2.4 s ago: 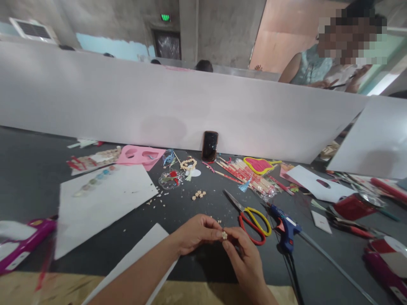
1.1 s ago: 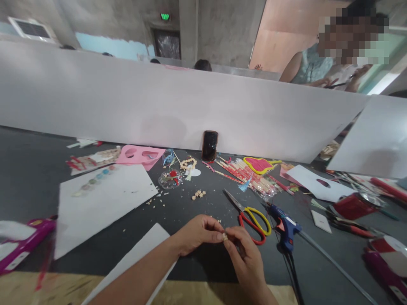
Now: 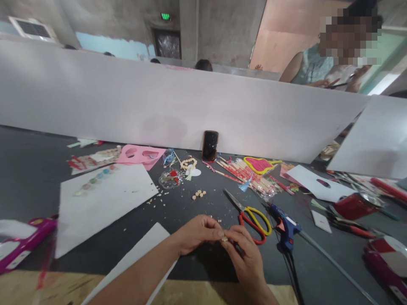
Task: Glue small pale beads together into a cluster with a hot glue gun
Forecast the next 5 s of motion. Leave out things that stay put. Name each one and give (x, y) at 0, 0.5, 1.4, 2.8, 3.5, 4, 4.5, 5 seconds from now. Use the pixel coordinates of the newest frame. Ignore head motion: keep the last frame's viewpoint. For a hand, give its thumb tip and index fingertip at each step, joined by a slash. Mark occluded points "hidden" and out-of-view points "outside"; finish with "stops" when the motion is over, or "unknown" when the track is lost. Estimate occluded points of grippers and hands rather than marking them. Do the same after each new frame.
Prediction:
small pale bead cluster: (225, 239) (225, 238) (225, 236) (225, 237) (226, 237) (227, 236) (221, 221) (223, 225)
left hand: (225, 235)/(223, 239) (226, 236)/(223, 238) (224, 233)/(224, 236) (227, 238)/(223, 240) (228, 239)/(226, 240) (230, 239)/(229, 239) (222, 221)/(220, 223) (224, 226)/(224, 227)
right hand: (225, 240)/(222, 234) (226, 240)/(225, 237) (227, 240)/(224, 237) (225, 241)/(222, 233) (226, 242)/(223, 234) (226, 240)/(222, 228) (245, 235)/(239, 235) (234, 233)/(229, 234)

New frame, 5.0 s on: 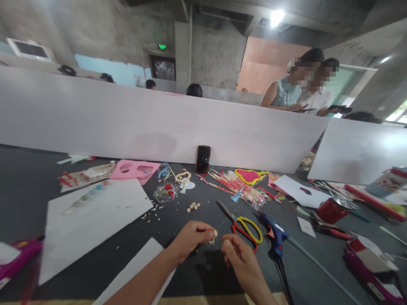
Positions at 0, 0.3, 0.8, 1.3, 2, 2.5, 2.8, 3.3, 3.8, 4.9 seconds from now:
left hand: (216, 233)/(217, 235) (218, 236)/(219, 236) (218, 236)/(219, 235) (215, 232)/(215, 227) (219, 239)/(219, 236) (219, 237)/(219, 233) (220, 239)/(221, 237) (220, 235)/(219, 233) (223, 241)/(221, 238) (220, 239)/(226, 239)
right hand: (225, 239)/(222, 242) (218, 237)/(218, 242) (220, 234)/(221, 245) (240, 227)/(238, 242) (218, 239)/(218, 245) (224, 235)/(221, 236) (216, 243)/(212, 246) (228, 235)/(227, 248) (230, 234)/(228, 241) (222, 238)/(220, 240)

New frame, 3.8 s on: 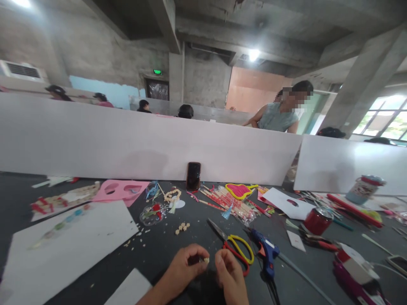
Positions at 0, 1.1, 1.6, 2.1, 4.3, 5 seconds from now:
small pale bead cluster: (207, 260) (205, 261) (178, 220) hidden hidden hidden
left hand: (210, 263)/(209, 260) (208, 261)/(214, 260) (179, 222)/(180, 217) (181, 232)/(185, 228) (158, 207)/(162, 222) (194, 251)/(199, 246)
right hand: (218, 255)/(216, 263) (210, 259)/(208, 262) (214, 255)/(212, 254) unknown

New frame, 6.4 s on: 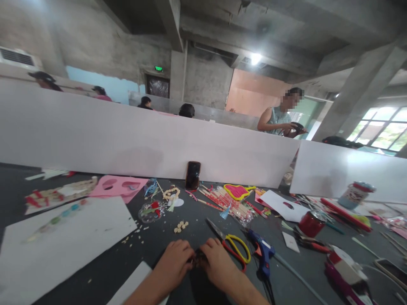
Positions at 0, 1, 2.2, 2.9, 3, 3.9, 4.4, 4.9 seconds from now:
pile of tiny loose pale beads: (196, 259) (193, 263) (188, 260) (189, 255) (189, 256) (190, 253) (191, 259) (189, 256)
right hand: (205, 259)/(200, 256) (209, 257)/(200, 254) (208, 251)/(200, 250) (202, 259)/(199, 263) (200, 257)/(198, 262) (210, 248)/(208, 252) (249, 260)/(260, 281) (272, 277)/(285, 297)

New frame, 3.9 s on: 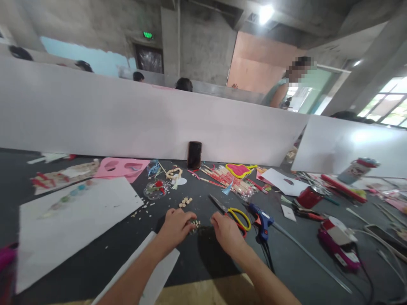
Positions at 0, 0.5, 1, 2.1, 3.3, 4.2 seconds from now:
left hand: (195, 223)/(198, 219) (198, 221)/(189, 230) (191, 215)/(187, 225) (187, 213)/(193, 210) (194, 224)/(202, 220) (191, 219)/(198, 215)
right hand: (215, 220)/(213, 224) (251, 230)/(260, 246) (271, 243)/(283, 258) (247, 239)/(241, 235) (208, 236)/(200, 225) (208, 244)/(202, 243)

